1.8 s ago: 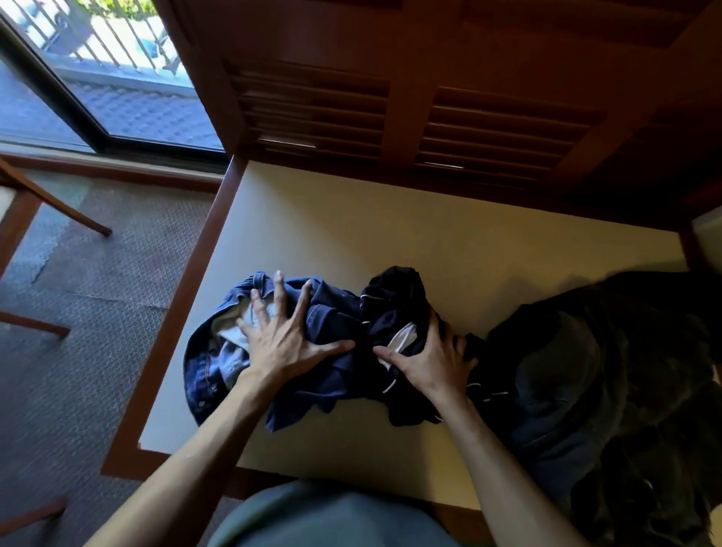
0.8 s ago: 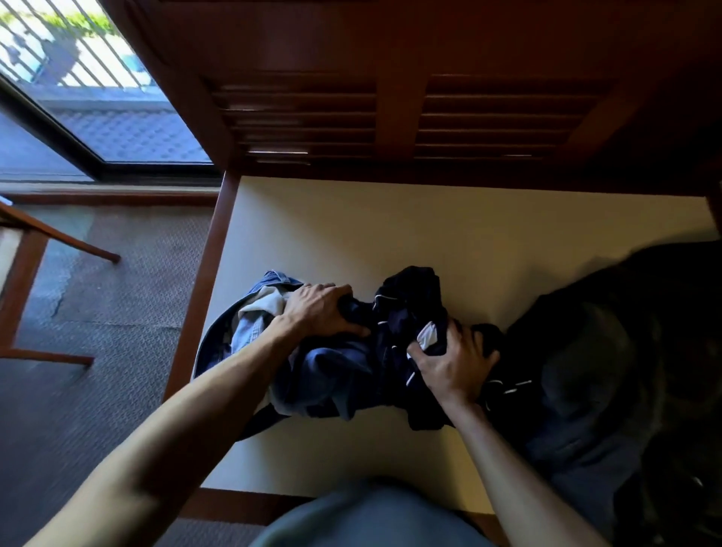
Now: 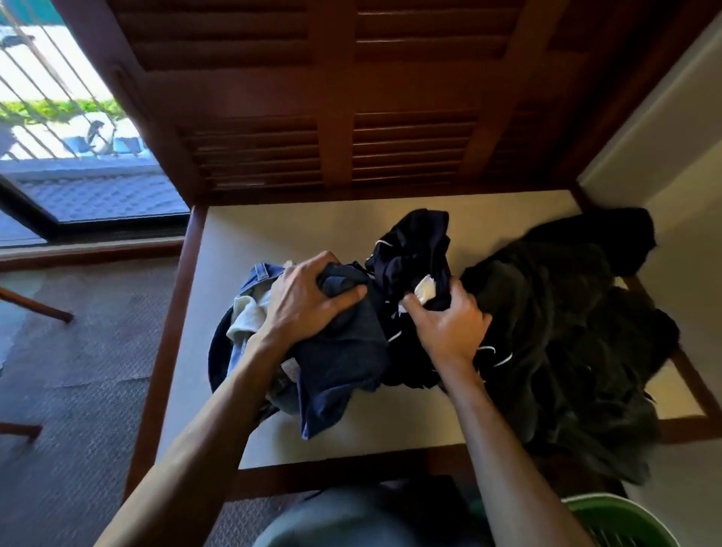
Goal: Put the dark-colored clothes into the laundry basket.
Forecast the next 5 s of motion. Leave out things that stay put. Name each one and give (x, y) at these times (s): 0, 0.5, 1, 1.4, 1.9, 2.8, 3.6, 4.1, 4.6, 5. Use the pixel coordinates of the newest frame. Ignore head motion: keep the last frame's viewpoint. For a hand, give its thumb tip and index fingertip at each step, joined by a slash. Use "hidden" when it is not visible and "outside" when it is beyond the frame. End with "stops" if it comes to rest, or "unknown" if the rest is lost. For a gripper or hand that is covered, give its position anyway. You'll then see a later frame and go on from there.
blue denim jeans: (310, 344) (658, 519) outside outside outside outside outside outside outside hidden
black shorts with white piping and label: (417, 299) outside outside outside outside outside hidden hidden hidden hidden
dark gray jeans: (564, 344) (564, 344) (564, 344) (564, 344) (564, 344) (564, 344) (564, 344) (564, 344) (524, 317) (509, 272)
left hand: (365, 287)/(338, 278) outside/(705, 367) outside outside outside outside outside (543, 384)/(541, 365) (488, 339)/(494, 273) (450, 287)/(457, 254)
right hand: (405, 297)/(431, 296) outside outside outside outside outside outside (602, 394)/(610, 391) (562, 356)/(563, 357) (554, 249)/(573, 254)

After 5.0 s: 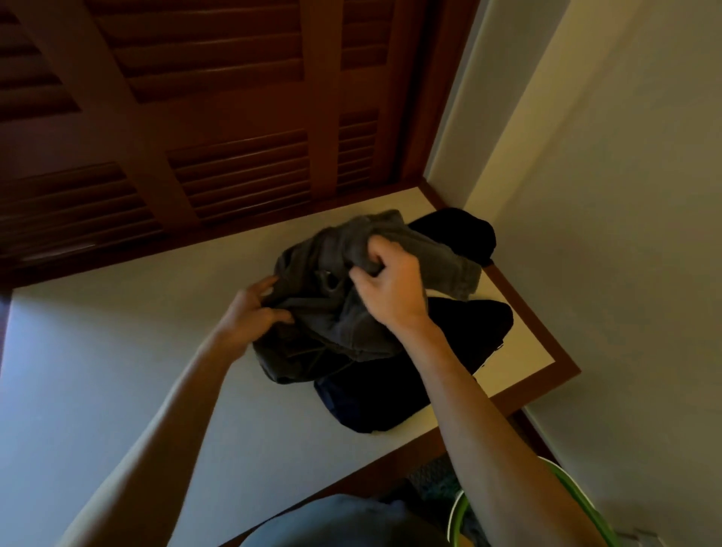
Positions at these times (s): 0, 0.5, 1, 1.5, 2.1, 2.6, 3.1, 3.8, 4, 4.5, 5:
dark gray jeans: (344, 291) (252, 333) (250, 341) (243, 344) stops
black track pants: (446, 327) (446, 327) (446, 327) (392, 333) (398, 311) (398, 305) (437, 296) (418, 311) (414, 310) (409, 319) (394, 319)
left hand: (290, 322)/(293, 286) (208, 413)/(209, 376) (277, 331)/(253, 289) (271, 360)/(259, 309) (367, 312)/(356, 294) (379, 307)/(343, 262) (420, 279)/(418, 272) (389, 295)/(392, 291) (382, 304)/(385, 291) (387, 337)/(377, 303) (367, 328)/(372, 321)
right hand: (356, 267)/(365, 271) (243, 421)/(229, 390) (288, 345)/(289, 355) (384, 399)/(381, 364) (388, 310)/(392, 285) (454, 331)/(478, 335) (457, 273)/(452, 265) (444, 285)/(434, 279) (401, 315)/(407, 294) (436, 271)/(453, 265) (375, 318)/(378, 301)

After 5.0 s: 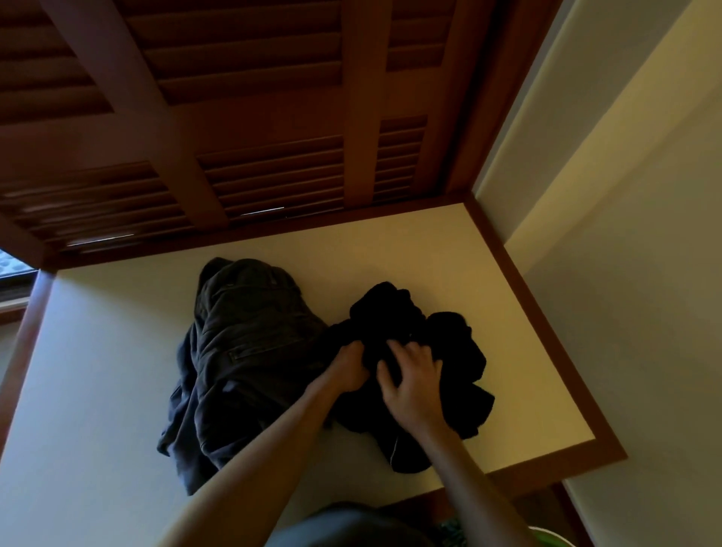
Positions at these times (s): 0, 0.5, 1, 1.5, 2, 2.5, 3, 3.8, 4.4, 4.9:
dark gray jeans: (246, 355) (246, 355) (246, 355) (246, 355) (254, 356) (293, 404) outside outside outside outside
black track pants: (406, 361) (415, 364) (392, 368) (377, 364) (372, 367) (391, 424) outside outside hidden hidden
left hand: (375, 365)/(382, 357) (396, 372)/(387, 324) (356, 386)/(342, 334) (293, 355)/(254, 306) (268, 338)/(253, 307) (295, 349)/(282, 341) (492, 470)/(463, 469) outside unknown
right hand: (381, 362)/(390, 339) (369, 405)/(368, 392) (347, 354)/(361, 326) (335, 375)/(354, 325) (337, 354)/(353, 333) (421, 359)/(420, 369) outside outside outside outside

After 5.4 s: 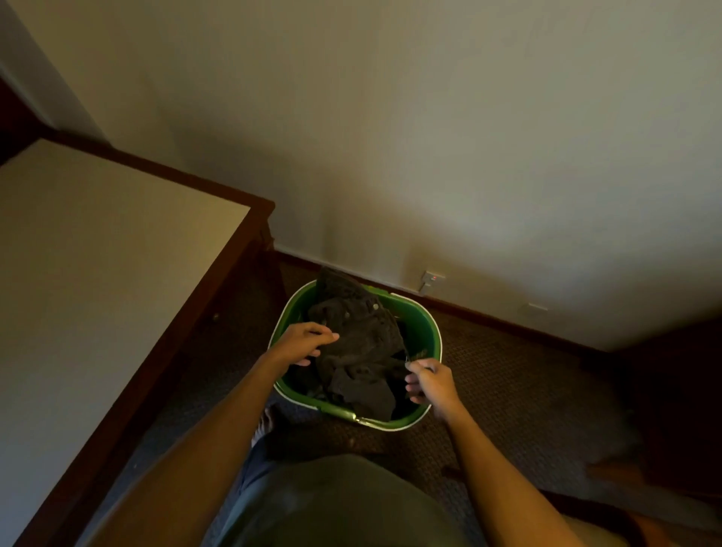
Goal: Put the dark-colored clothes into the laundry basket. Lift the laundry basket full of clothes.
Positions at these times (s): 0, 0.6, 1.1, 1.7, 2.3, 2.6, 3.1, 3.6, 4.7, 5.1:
dark gray jeans: (355, 347) (354, 336) (346, 360) (350, 355) (350, 372) (353, 378) stops
left hand: (338, 335)/(334, 336) (361, 324)/(355, 308) (344, 358)/(329, 332) (353, 349)/(359, 320) (343, 370)/(351, 334) (336, 370)/(339, 336) (340, 376)/(331, 355) (332, 345)/(333, 341) (335, 314)/(341, 336) (341, 305)/(345, 327)
right hand: (408, 366)/(409, 369) (357, 332)/(387, 325) (343, 380)/(360, 341) (347, 354)/(357, 321) (352, 375)/(354, 337) (378, 393)/(368, 354) (379, 377)/(377, 368) (379, 365)/(382, 359) (393, 325)/(380, 338) (393, 312)/(381, 329)

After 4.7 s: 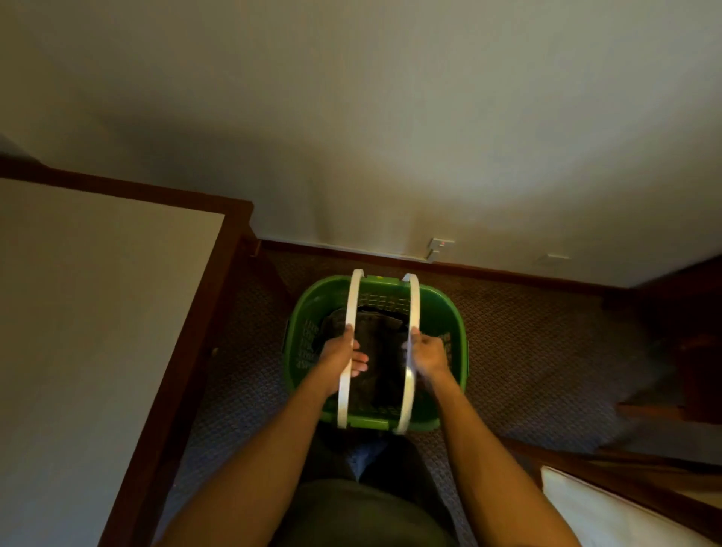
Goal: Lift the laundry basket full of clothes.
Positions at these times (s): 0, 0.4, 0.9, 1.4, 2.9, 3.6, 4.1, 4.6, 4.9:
green laundry basket with white handles: (376, 353) (376, 352) (378, 356) (366, 409) outside outside outside outside outside
left hand: (348, 326)/(359, 350) (353, 318)/(362, 339) (364, 321)/(361, 349) (318, 414)/(327, 454) unknown
right hand: (416, 329)/(404, 347) (415, 315)/(403, 333) (418, 320)/(413, 350) (378, 371)/(401, 411) outside unknown

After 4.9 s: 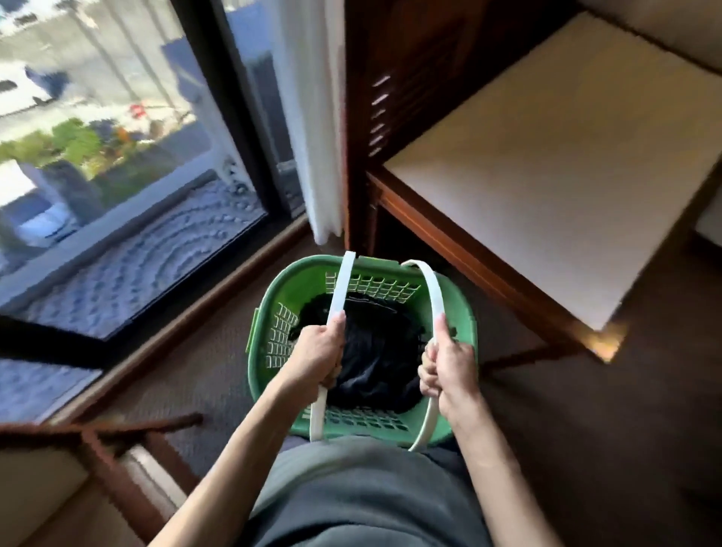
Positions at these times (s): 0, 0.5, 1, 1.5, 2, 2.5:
green laundry basket with white handles: (363, 350) (405, 375) (395, 335) (393, 327) (399, 329) (395, 334)
left hand: (341, 312)/(331, 343) (402, 323)/(384, 342) (401, 298)/(384, 311) (373, 301)/(368, 311) (341, 271)/(338, 274) (344, 273)/(336, 280)
right hand: (440, 314)/(439, 359) (486, 368)/(462, 401) (459, 341)/(434, 364) (445, 355)/(452, 351) (460, 381)/(472, 391) (449, 392)/(459, 398)

